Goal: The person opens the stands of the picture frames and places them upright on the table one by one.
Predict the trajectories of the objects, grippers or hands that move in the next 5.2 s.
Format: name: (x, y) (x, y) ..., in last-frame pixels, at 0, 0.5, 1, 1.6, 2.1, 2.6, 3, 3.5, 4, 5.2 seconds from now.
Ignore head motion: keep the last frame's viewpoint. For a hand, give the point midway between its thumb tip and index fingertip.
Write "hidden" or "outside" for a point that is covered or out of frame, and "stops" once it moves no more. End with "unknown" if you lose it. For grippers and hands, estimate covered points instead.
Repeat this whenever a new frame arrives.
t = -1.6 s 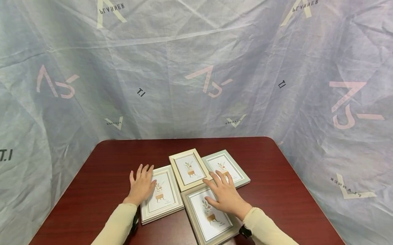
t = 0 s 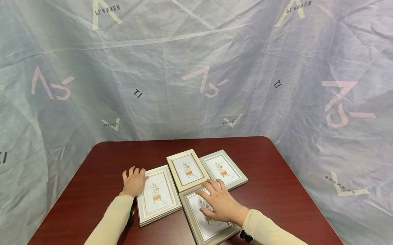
white picture frame: (157, 194) (157, 192) (158, 191) (159, 186) (169, 181) (177, 179) (179, 177) (185, 174) (190, 174) (200, 181)
left hand: (147, 175) (147, 171) (149, 167) (153, 161) (167, 157) (179, 158) (179, 163) (176, 155) (176, 154) (182, 162)
right hand: (199, 201) (206, 192) (211, 186) (219, 178) (227, 171) (228, 170) (229, 170) (230, 170) (228, 166) (213, 172)

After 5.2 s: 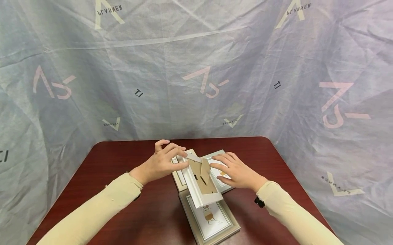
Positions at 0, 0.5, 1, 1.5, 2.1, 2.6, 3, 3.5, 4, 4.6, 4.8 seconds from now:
right hand: (214, 172) (209, 173) (209, 173) (210, 171) (212, 170) (213, 169) (214, 170) (216, 170) (221, 167) (230, 164) (233, 164)

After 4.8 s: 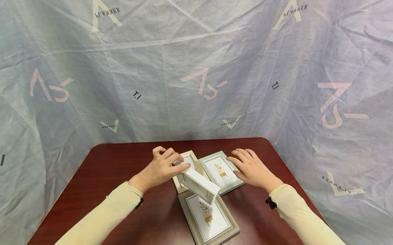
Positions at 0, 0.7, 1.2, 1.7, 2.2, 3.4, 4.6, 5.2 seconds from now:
white picture frame: (198, 184) (194, 179) (192, 176) (190, 174) (191, 172) (170, 169) (128, 191) (121, 199)
left hand: (187, 167) (185, 163) (184, 160) (182, 157) (181, 154) (160, 148) (115, 172) (105, 183)
right hand: (232, 165) (238, 164) (239, 166) (222, 170) (213, 171) (192, 169) (151, 191) (144, 200)

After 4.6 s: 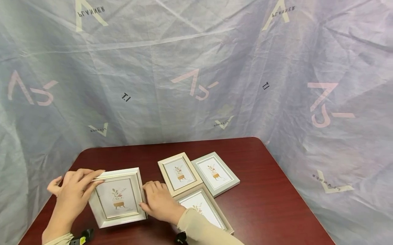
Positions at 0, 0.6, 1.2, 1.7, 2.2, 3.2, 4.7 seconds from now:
white picture frame: (117, 198) (110, 207) stops
left hand: (102, 179) (92, 190) (97, 184) (98, 183) (105, 181) (158, 168) (167, 165)
right hand: (142, 196) (135, 206) (135, 204) (136, 204) (140, 200) (185, 184) (199, 175)

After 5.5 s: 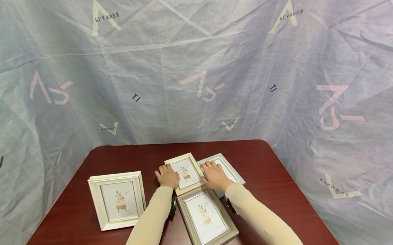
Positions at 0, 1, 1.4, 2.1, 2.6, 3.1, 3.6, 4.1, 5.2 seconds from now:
cream wooden picture frame: (185, 174) (185, 173) (184, 171) (185, 164) (186, 160) (186, 155) (187, 153) (186, 157) (195, 173)
left hand: (172, 169) (170, 165) (170, 161) (174, 151) (178, 144) (183, 137) (189, 137) (192, 143) (198, 165)
right hand: (202, 172) (204, 174) (205, 173) (213, 166) (215, 165) (218, 162) (225, 163) (229, 164) (230, 164)

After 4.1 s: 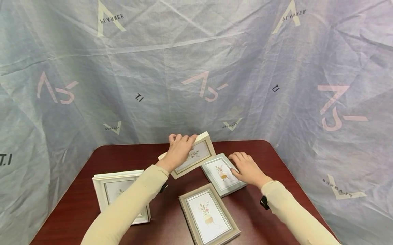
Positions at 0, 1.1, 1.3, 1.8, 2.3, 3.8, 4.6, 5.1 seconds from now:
cream wooden picture frame: (189, 156) (198, 171) (199, 174) (203, 187) (205, 191) (207, 198) stops
left hand: (195, 143) (200, 164) (200, 168) (199, 173) (199, 179) (203, 189) stops
right hand: (231, 164) (232, 163) (232, 163) (226, 169) (222, 173) (205, 169) (206, 169) (214, 166)

